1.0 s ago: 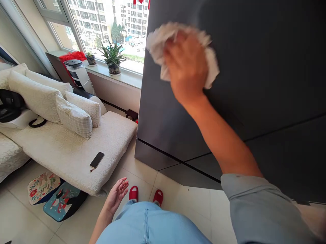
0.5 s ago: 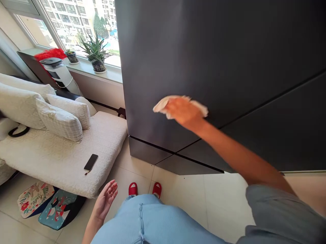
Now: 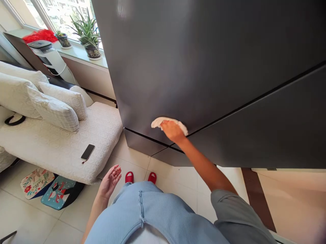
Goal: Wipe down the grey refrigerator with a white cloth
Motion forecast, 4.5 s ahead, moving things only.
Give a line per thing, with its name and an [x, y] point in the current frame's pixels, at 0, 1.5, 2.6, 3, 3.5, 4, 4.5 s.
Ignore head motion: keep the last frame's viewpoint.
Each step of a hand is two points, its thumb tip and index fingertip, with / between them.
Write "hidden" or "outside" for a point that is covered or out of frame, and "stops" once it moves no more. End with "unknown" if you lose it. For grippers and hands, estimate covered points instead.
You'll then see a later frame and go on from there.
white cloth: [170, 125] [227, 89] [179, 136] [182, 127] [181, 135] [182, 133] [193, 116]
left hand: [115, 169]/[117, 165] [128, 201]/[130, 195] [141, 206]/[141, 199] [134, 219]/[134, 212] [131, 218]/[131, 211] [132, 220]/[131, 212] [133, 217]/[133, 210]
right hand: [161, 130]/[157, 128] [223, 105]/[217, 91] [172, 135]/[172, 136] [177, 133]/[173, 132] [177, 132]/[176, 131] [179, 131]/[179, 133] [191, 123]/[188, 123]

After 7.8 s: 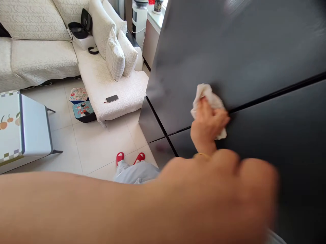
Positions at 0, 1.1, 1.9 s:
white cloth: [208, 108] [197, 105] [183, 119]
left hand: [208, 196]/[221, 189] [192, 107]/[195, 106] [183, 124]/[182, 125]
right hand: [196, 110]/[194, 106] [188, 134]/[198, 122] [167, 174]/[165, 164]

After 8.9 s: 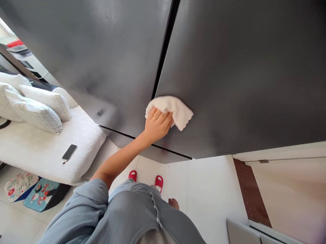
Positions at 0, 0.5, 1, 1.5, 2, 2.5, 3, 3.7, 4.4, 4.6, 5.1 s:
white cloth: [170, 110] [196, 60] [175, 95] [169, 128] [194, 78] [156, 133] [180, 93] [156, 142] [152, 144] [146, 118] [137, 127]
left hand: [169, 122]/[172, 116] [188, 95]/[203, 72] [173, 111]/[176, 103] [164, 137]/[174, 133] [109, 182]/[115, 180] [88, 243]/[88, 243] [117, 233]/[121, 233] outside outside outside outside

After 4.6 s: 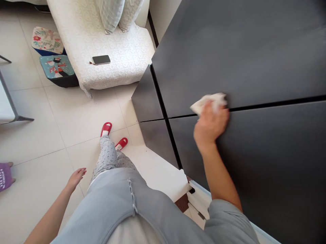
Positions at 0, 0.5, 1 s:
white cloth: [209, 104] [188, 102] [200, 102]
right hand: [205, 117]/[209, 107] [187, 105]/[183, 99] [203, 104]/[199, 94]

